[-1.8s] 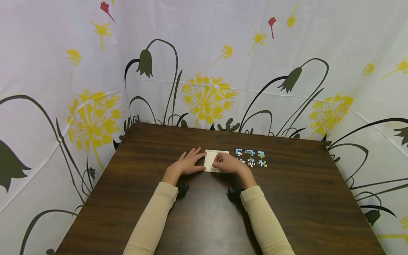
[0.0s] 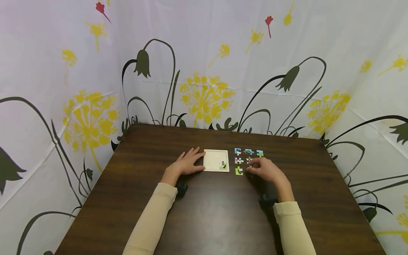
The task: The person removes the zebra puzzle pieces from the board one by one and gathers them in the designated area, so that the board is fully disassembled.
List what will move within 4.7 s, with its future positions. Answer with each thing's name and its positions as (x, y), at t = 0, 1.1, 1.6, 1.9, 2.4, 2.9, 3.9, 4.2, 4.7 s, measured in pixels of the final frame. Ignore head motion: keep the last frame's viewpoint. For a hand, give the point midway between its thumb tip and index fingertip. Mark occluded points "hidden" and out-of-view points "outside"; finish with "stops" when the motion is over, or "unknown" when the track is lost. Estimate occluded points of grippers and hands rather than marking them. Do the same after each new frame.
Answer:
right hand: (238, 167) (244, 172) (244, 172) (240, 165) (218, 162) (212, 164) (214, 163) stops

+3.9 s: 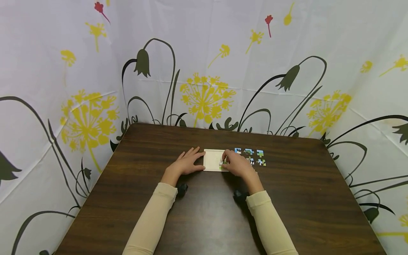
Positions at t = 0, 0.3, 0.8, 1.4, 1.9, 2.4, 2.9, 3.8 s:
green zebra puzzle corner piece: (222, 164) (222, 165) (222, 165) (224, 164) (233, 164) (251, 163) (263, 168) hidden
right hand: (214, 163) (215, 161) (215, 161) (217, 159) (225, 159) (244, 158) (256, 163) unknown

